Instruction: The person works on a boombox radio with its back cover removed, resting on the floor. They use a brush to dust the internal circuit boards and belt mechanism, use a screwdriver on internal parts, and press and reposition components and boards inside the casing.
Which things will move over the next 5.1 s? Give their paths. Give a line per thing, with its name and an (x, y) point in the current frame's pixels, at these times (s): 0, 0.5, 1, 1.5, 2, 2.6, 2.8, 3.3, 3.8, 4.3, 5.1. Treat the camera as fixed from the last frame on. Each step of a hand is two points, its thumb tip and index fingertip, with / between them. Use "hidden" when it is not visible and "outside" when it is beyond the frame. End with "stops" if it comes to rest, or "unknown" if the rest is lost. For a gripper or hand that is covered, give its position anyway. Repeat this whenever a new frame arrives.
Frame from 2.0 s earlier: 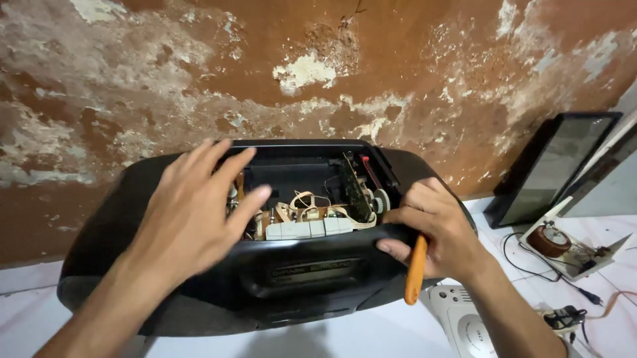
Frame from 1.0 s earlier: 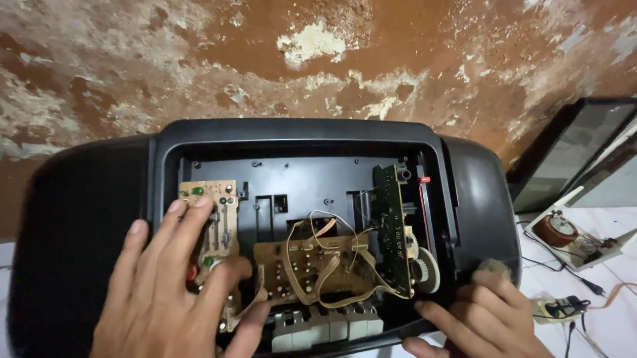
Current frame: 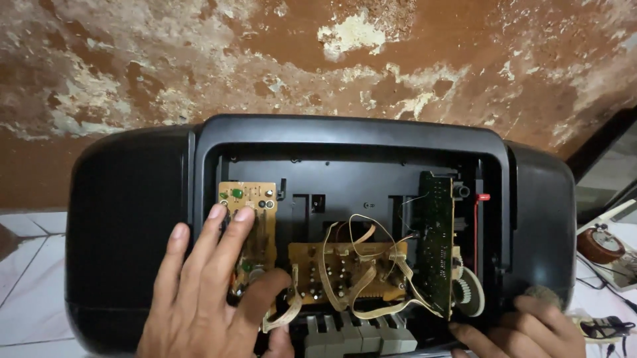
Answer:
black boombox radio: (328, 244) (325, 245) (327, 240) (332, 237) (345, 239) (349, 242) (342, 243) (349, 245) (347, 244) (351, 237) (355, 237)
orange-handled brush: (542, 308) (542, 311) (533, 328) outside outside (569, 345) (586, 250) (358, 224) (345, 225) (318, 209) (330, 221)
left hand: (276, 312)/(281, 274) (272, 312)/(291, 248) (278, 333)/(278, 285) (285, 306)/(284, 259) (325, 308)/(266, 192) (266, 201)/(265, 188) (266, 207)/(253, 193) (263, 213)/(253, 199) stops
right hand: (461, 340)/(461, 322) (460, 339)/(462, 324) (470, 333)/(466, 319) (480, 317)/(477, 308) (483, 325)/(482, 312) (513, 338)/(492, 313) (594, 238)/(581, 217) (328, 238)/(334, 215) (310, 241)/(322, 229) (319, 232)/(315, 219) (332, 239)/(324, 220)

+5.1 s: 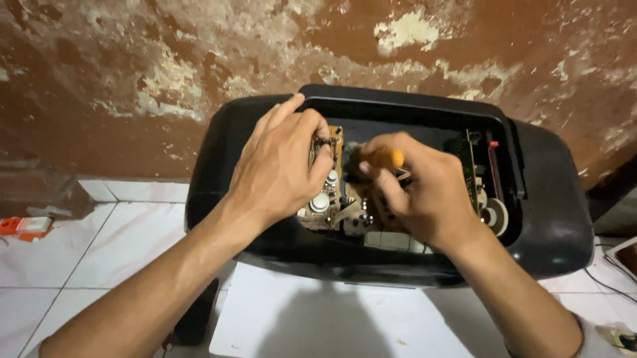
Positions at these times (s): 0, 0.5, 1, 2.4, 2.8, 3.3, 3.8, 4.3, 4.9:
black boombox radio: (390, 189) (394, 188) (394, 188) (393, 181) (404, 188) (401, 195) stops
orange-handled brush: (375, 159) (371, 173) (363, 180) (369, 172) (372, 175) (406, 168) (417, 165) (419, 172) (443, 191)
left hand: (323, 151)/(319, 143) (254, 167)/(251, 132) (215, 288)/(184, 270) (368, 63)/(356, 69) (379, 61)/(350, 77) (356, 69)/(334, 90) (364, 63)/(325, 90) (373, 66)/(325, 82) (379, 72)/(330, 96)
right hand: (375, 174)/(372, 157) (359, 189)/(362, 173) (354, 193)/(349, 180) (355, 185)/(354, 171) (373, 192)/(357, 170) (381, 174)/(381, 161) (385, 172)/(382, 169) (385, 187)/(382, 190) (405, 194)/(403, 200)

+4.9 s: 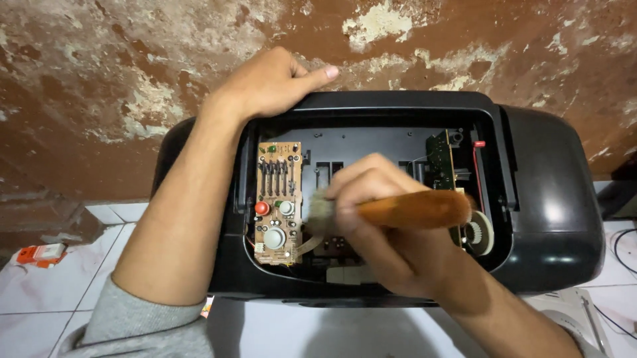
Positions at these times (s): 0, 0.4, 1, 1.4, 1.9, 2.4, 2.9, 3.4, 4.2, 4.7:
black boombox radio: (378, 201) (355, 197) (350, 203) (332, 217) (332, 217) (336, 185) (309, 194) (284, 188) (288, 182) (290, 171)
orange-handled brush: (383, 211) (450, 125) (488, 128) (499, 179) (496, 208) (503, 216) (504, 229) (474, 243) (407, 204) (384, 204)
left hand: (332, 74)/(284, 107) (329, 74)/(280, 103) (327, 69)/(284, 87) (331, 65)/(288, 88) (328, 74)/(282, 91) (322, 58)/(275, 77) (297, 54)/(260, 81) (312, 74)/(258, 78) (314, 80)/(257, 81) (310, 80)/(255, 78)
right hand: (343, 217)/(340, 225) (457, 109)/(438, 81) (475, 137)/(470, 94) (476, 170)/(479, 143) (476, 186)/(480, 164) (480, 183)/(490, 161) (480, 193)/(483, 169) (434, 219)/(430, 196) (384, 198)/(384, 169) (363, 199)/(365, 159)

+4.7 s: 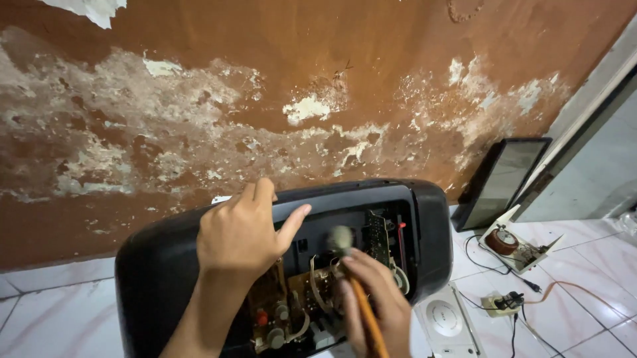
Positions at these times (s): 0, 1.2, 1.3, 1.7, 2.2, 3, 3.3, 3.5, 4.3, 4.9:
black boombox radio: (294, 273) (304, 272) (305, 273) (306, 281) (311, 280) (313, 278) (315, 275) (320, 271) (319, 271) (313, 274)
orange-handled brush: (359, 293) (349, 298) (377, 296) (389, 289) (390, 294) (392, 297) (393, 297) (392, 294) (394, 304) (391, 304)
left hand: (301, 203)/(261, 201) (271, 181)/(259, 201) (269, 178)/(256, 205) (275, 184)/(258, 206) (267, 219)/(253, 185) (252, 254)/(211, 211) (254, 258)/(212, 212) (254, 256)/(216, 216) (315, 357)/(300, 297) (319, 338)/(310, 326)
right hand: (344, 289)/(344, 263) (348, 304)/(337, 285) (372, 313)/(367, 287) (364, 298)/(366, 289) (367, 297)/(369, 295) (369, 299)/(370, 299) (372, 298)/(373, 298) (371, 298)/(373, 297) (371, 308)/(372, 306) (367, 313)/(371, 310)

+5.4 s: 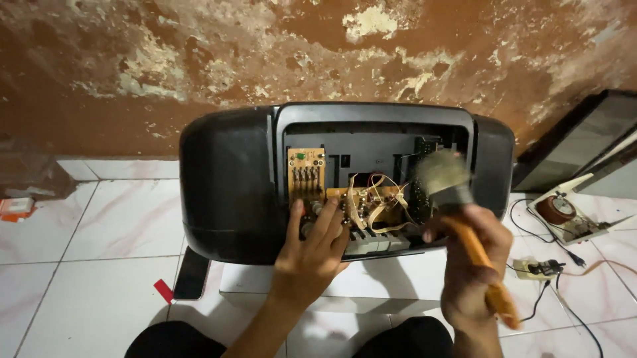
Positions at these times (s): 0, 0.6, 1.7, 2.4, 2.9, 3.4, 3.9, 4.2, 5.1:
black boombox radio: (346, 183) (345, 186) (341, 190) (337, 190) (330, 190) stops
orange-handled brush: (466, 234) (438, 214) (377, 201) (409, 210) (438, 227) (411, 242) (453, 222) (431, 196) (444, 220)
right hand: (497, 274)/(469, 211) (421, 211)/(416, 194) (370, 206)/(366, 189) (393, 213)/(394, 195) (425, 228)/(422, 216) (393, 244)/(388, 227) (436, 223)/(437, 207) (424, 205)/(419, 186) (423, 225)/(421, 210)

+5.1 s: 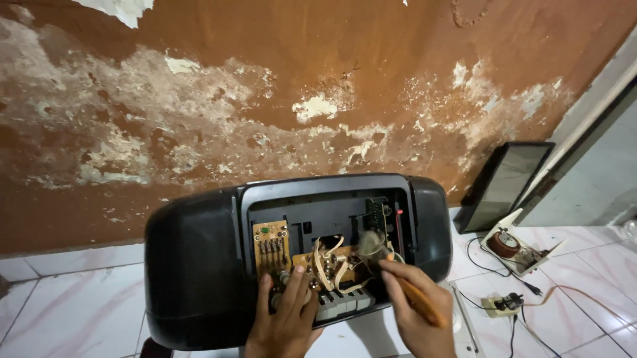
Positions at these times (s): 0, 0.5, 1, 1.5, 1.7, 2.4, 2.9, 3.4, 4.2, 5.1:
orange-handled brush: (399, 276) (416, 315) (439, 314) (376, 285) (377, 294) (371, 286) (333, 272) (337, 272) (349, 259) (321, 241)
left hand: (327, 322)/(314, 294) (329, 329)/(316, 293) (323, 319)/(311, 292) (330, 327)/(314, 290) (337, 323)/(312, 291) (329, 321)/(312, 294) (309, 301)/(307, 296) (312, 301)/(310, 291) (312, 291)/(310, 287) (324, 310)/(312, 295)
right hand: (383, 283)/(379, 269) (427, 325)/(416, 308) (435, 331)/(443, 306) (369, 289)/(364, 274) (369, 296)/(364, 282) (362, 292)/(362, 277) (323, 276)/(328, 275) (330, 270)/(333, 266) (349, 276)/(333, 258) (317, 245)/(316, 242)

